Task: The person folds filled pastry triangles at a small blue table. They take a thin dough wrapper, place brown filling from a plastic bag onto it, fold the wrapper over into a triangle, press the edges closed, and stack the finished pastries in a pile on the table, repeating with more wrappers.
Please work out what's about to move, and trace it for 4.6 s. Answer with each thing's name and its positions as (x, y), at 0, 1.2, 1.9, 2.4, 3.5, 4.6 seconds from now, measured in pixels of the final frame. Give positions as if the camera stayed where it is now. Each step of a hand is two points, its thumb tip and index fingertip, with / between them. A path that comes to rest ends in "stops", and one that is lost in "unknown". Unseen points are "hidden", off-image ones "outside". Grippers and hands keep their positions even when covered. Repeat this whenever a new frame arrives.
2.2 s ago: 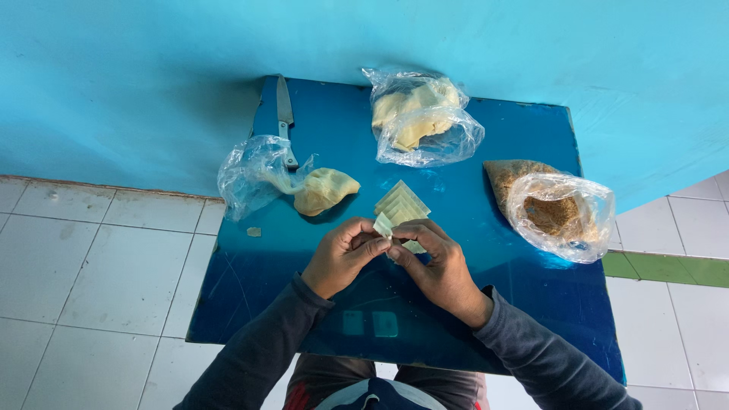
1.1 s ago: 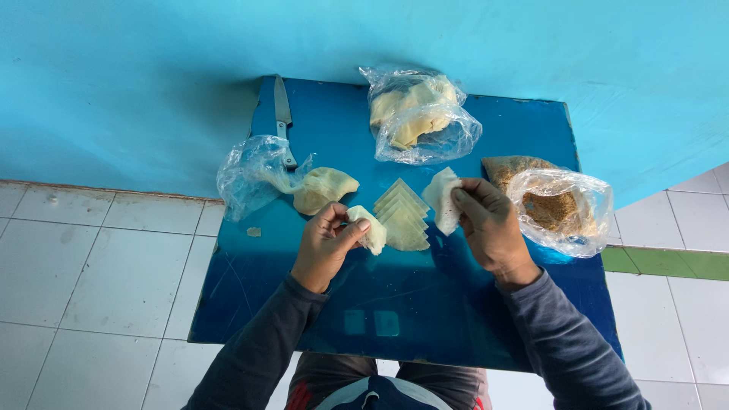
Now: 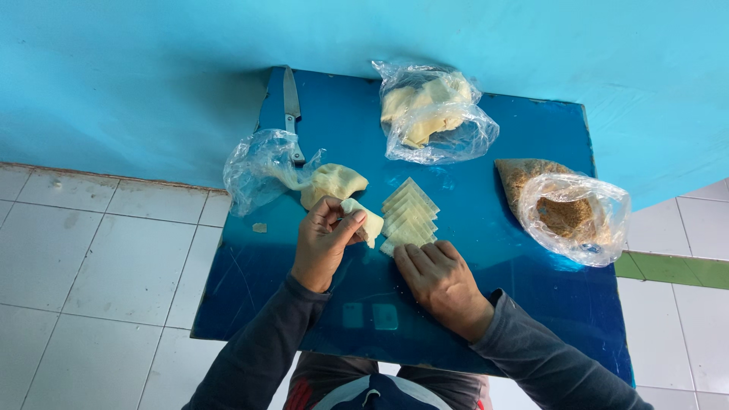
thin pale dough wrapper: (363, 222) (387, 251) (364, 229) (367, 230) (402, 263) (408, 259)
left hand: (360, 215)/(355, 211) (391, 252)/(376, 252) (355, 209)/(352, 218) (359, 213)/(354, 223) (394, 259)/(409, 249) (387, 236)/(379, 233)
right hand: (409, 265)/(398, 247) (429, 237)/(421, 231) (415, 265)/(405, 243) (408, 271)/(396, 256) (411, 260)/(403, 243) (409, 281)/(400, 260)

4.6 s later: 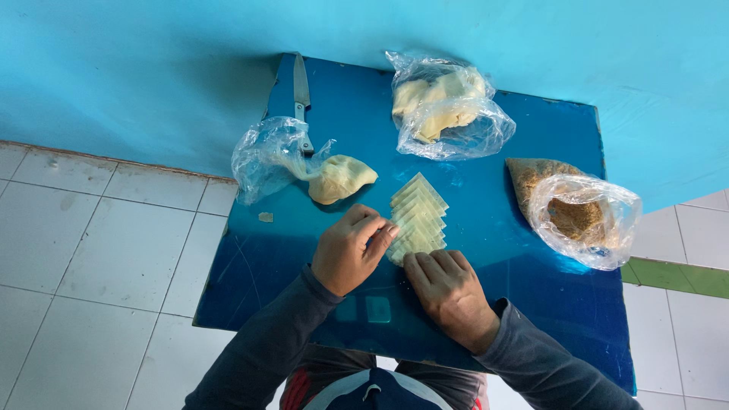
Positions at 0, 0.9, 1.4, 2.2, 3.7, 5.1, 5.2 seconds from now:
left hand: (396, 231)/(387, 228) (375, 209)/(372, 189) (374, 171)/(365, 156) (369, 176)/(366, 162) (414, 260)/(401, 207) stops
right hand: (416, 277)/(408, 255) (421, 246)/(419, 230) (402, 180)/(386, 162) (401, 186)/(383, 171) (440, 261)/(418, 232) (453, 220)/(414, 203) (454, 214)/(414, 197)

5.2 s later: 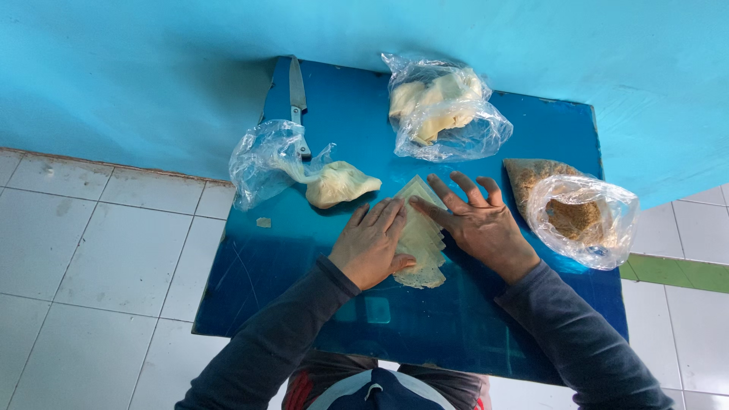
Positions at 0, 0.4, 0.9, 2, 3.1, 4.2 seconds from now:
left hand: (413, 264)/(401, 210) (414, 262)/(402, 207) (413, 263)/(400, 209) (413, 261)/(400, 210) (413, 263)/(399, 219) (388, 253)/(386, 243)
right hand: (452, 216)/(412, 200) (456, 204)/(428, 179) (449, 204)/(421, 182) (456, 195)/(430, 177) (449, 220)/(427, 194) (412, 283)/(408, 254)

